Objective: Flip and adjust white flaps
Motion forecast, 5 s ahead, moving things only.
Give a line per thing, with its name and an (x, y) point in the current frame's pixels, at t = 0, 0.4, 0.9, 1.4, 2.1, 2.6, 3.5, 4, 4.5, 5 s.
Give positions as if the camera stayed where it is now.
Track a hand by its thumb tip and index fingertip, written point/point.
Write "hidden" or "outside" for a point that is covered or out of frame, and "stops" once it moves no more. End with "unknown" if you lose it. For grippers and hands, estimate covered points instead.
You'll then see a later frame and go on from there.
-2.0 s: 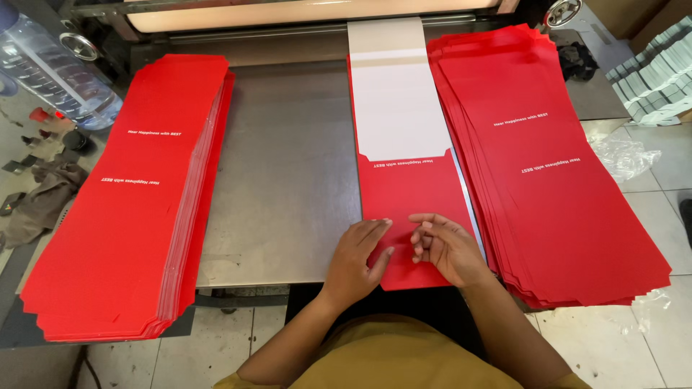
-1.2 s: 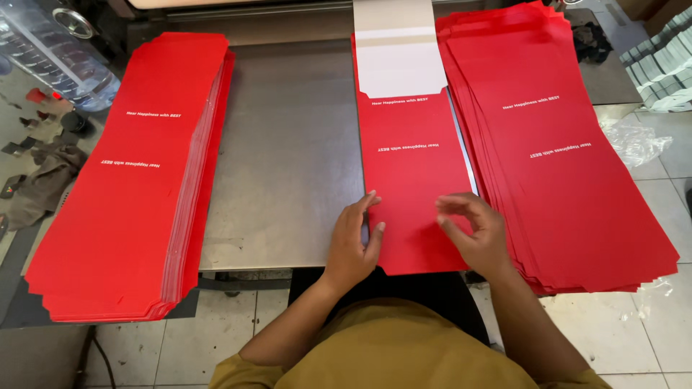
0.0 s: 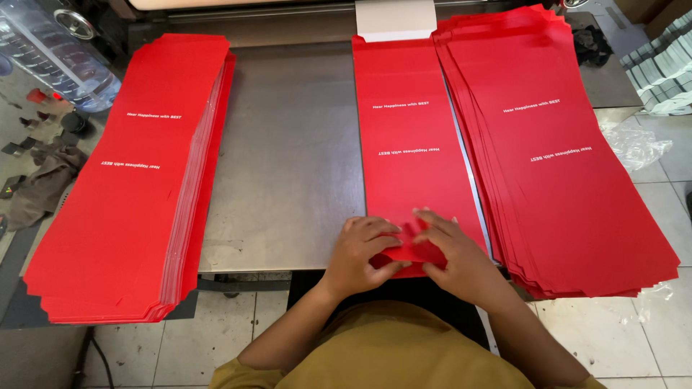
red and white paper sheet: (411, 143) (409, 138) (409, 137) (473, 136) (414, 135) (402, 110) (403, 94) (403, 65) stops
left hand: (408, 261)/(401, 245) (396, 248)/(397, 246) (389, 242)/(386, 227) (399, 242)/(377, 197) (386, 242)/(371, 195) (393, 237)/(378, 198) (392, 234)/(385, 203) (394, 234)/(386, 204) (395, 234)/(388, 207) (395, 235)/(389, 209)
right hand: (422, 267)/(413, 243) (421, 269)/(402, 232) (428, 261)/(406, 223) (468, 233)/(485, 212) (431, 245)/(426, 234) (422, 213)/(417, 206) (424, 214)/(421, 192) (422, 217)/(416, 186) stops

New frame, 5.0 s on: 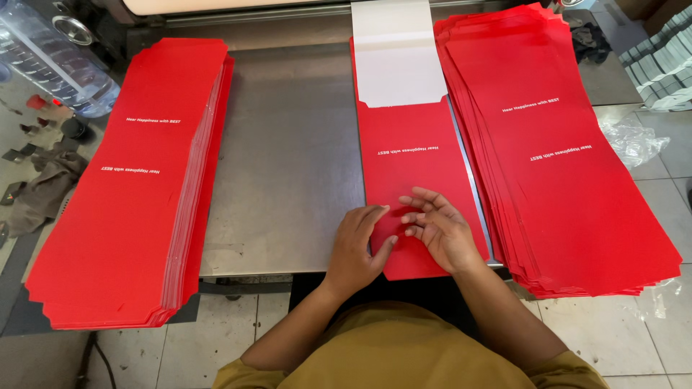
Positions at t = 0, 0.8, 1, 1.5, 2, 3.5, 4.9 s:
red and white paper sheet: (411, 164) (411, 164) (411, 164) (411, 164) (411, 164) (413, 185) (409, 165)
left hand: (395, 236)/(389, 209) (396, 236)/(390, 210) (395, 236)/(390, 211) (396, 237)/(391, 212) (396, 237)/(392, 212) (374, 229)/(383, 211) (379, 235)/(378, 212)
right hand: (421, 219)/(413, 190) (420, 219)/(413, 191) (420, 219)/(413, 191) (420, 219)/(413, 192) (420, 219)/(413, 191) (404, 271)/(404, 213) (424, 271)/(404, 225)

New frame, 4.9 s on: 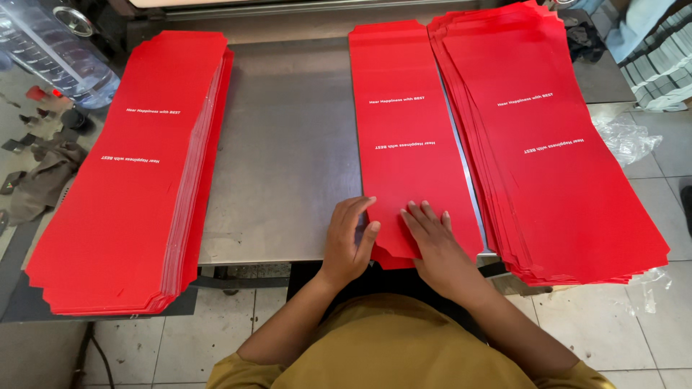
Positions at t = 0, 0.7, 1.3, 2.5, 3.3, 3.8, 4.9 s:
red and white paper sheet: (405, 136) (406, 136) (405, 136) (413, 143) (404, 117) stops
left hand: (377, 221)/(376, 199) (376, 219)/(376, 200) (363, 216)/(368, 206) (364, 214)/(369, 193) (369, 219)/(381, 205) (367, 216)/(378, 204) (372, 220)/(384, 216)
right hand: (420, 259)/(401, 214) (413, 246)/(401, 217) (426, 250)/(418, 202) (425, 256)/(419, 248) (432, 217)/(405, 234) (410, 252)/(419, 244) (415, 224)/(407, 219)

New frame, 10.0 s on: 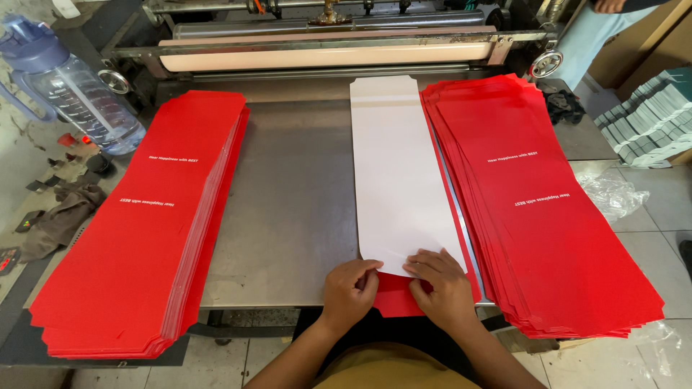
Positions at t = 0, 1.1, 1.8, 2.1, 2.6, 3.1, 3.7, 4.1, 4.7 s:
red and white paper sheet: (401, 173) (401, 169) (401, 167) (400, 168) (398, 169) (392, 172) (389, 169) (390, 164) (391, 161)
right hand: (416, 277)/(405, 268) (416, 277)/(405, 268) (415, 276)/(406, 267) (416, 276)/(406, 266) (414, 277)/(405, 266) (421, 276)/(406, 265) (425, 263)/(408, 258) (424, 255)/(408, 250) (421, 257)/(413, 255)

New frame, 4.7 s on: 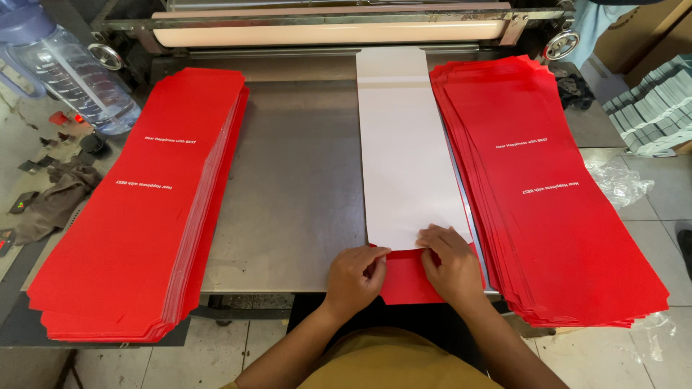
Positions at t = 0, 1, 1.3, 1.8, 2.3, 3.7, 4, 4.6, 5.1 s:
red and white paper sheet: (409, 146) (405, 131) (399, 135) (399, 135) (399, 135) (399, 135) hidden hidden hidden
red and white paper sheet: (407, 276) (407, 276) (407, 276) (407, 276) (407, 276) (411, 198) (410, 199) (414, 195) (421, 205)
left hand: (382, 258)/(389, 252) (382, 260)/(389, 255) (383, 258)/(388, 253) (373, 254)/(381, 245) (373, 258)/(381, 252) (373, 254)/(376, 241) stops
right hand: (427, 245)/(418, 243) (433, 240)/(414, 234) (432, 247)/(421, 240) (426, 300)/(420, 250) (419, 314)/(413, 274) (421, 287)/(415, 258) (419, 288)/(416, 252) (429, 286)/(410, 253) (434, 277)/(424, 250)

